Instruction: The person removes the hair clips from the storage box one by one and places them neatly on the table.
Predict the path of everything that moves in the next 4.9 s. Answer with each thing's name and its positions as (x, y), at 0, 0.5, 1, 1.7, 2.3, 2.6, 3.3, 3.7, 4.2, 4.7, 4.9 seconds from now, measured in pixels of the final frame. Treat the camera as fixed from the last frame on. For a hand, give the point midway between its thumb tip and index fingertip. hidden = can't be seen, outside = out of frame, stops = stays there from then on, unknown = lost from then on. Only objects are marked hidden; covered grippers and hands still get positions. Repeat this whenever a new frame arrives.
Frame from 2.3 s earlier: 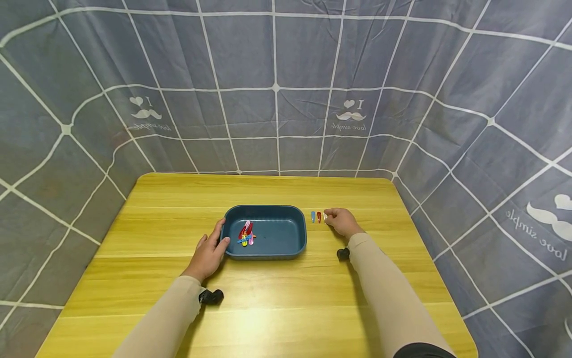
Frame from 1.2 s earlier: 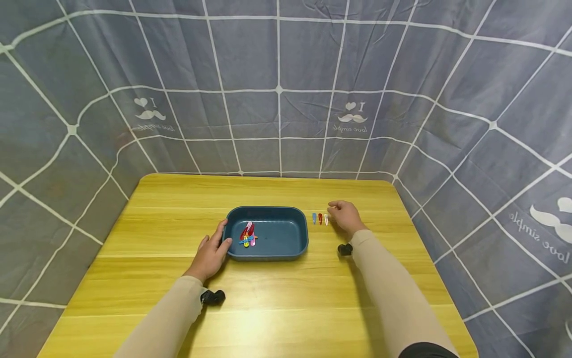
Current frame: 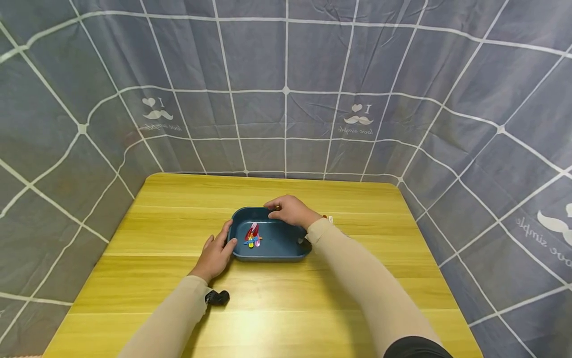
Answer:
right hand: (263, 211) (253, 220) (248, 230) (240, 240) (241, 238) (243, 235) (247, 239) (249, 240) (251, 238) stops

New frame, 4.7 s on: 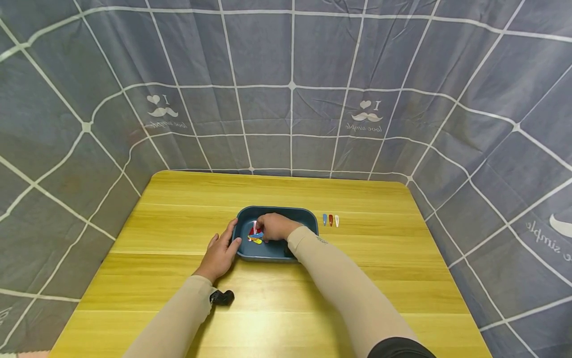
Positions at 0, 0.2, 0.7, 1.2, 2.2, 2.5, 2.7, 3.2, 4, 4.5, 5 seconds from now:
pink hair clip: (265, 235) (265, 233) (265, 228) (272, 219) (281, 211) (285, 210) (288, 209) (291, 209) (297, 210) (300, 211) (308, 208)
right hand: (256, 235) (256, 234) (260, 231) (267, 225) (274, 212) (280, 210) (283, 210) (286, 211) (293, 211) (295, 211) (303, 207)

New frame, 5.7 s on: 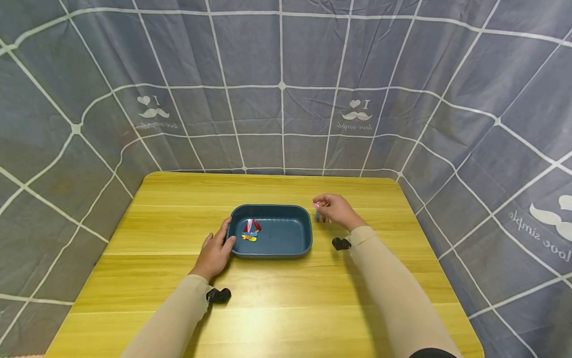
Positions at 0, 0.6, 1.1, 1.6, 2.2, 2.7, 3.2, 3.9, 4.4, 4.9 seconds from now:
pink hair clip: (317, 206) (325, 210) (328, 212) (331, 214) (335, 214) stops
right hand: (312, 205) (321, 210) (324, 212) (327, 214) (329, 214) stops

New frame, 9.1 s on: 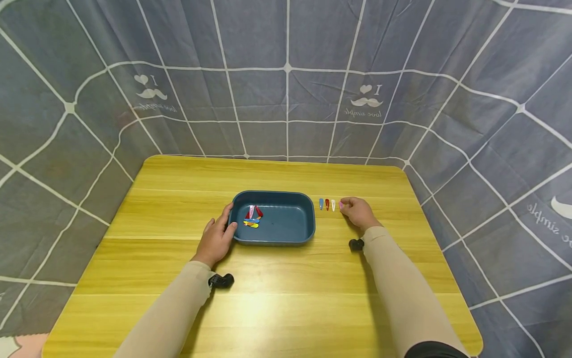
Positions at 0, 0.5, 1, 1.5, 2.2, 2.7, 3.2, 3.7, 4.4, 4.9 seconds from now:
right hand: (339, 206) (338, 203) (310, 187) (256, 210) (246, 227) (250, 223) (252, 222) (252, 227) (253, 226) (255, 223)

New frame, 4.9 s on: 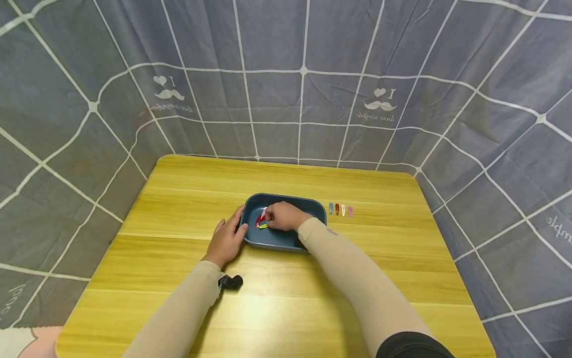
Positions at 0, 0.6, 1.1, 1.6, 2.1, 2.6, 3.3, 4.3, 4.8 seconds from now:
light blue hair clip: (265, 222) (268, 217) (273, 215) (273, 211) (275, 211) (293, 201) (341, 195) (379, 208) (367, 209)
right hand: (265, 224) (270, 219) (275, 220) (278, 221) (276, 212) (288, 201) (335, 193) (376, 207) (364, 209)

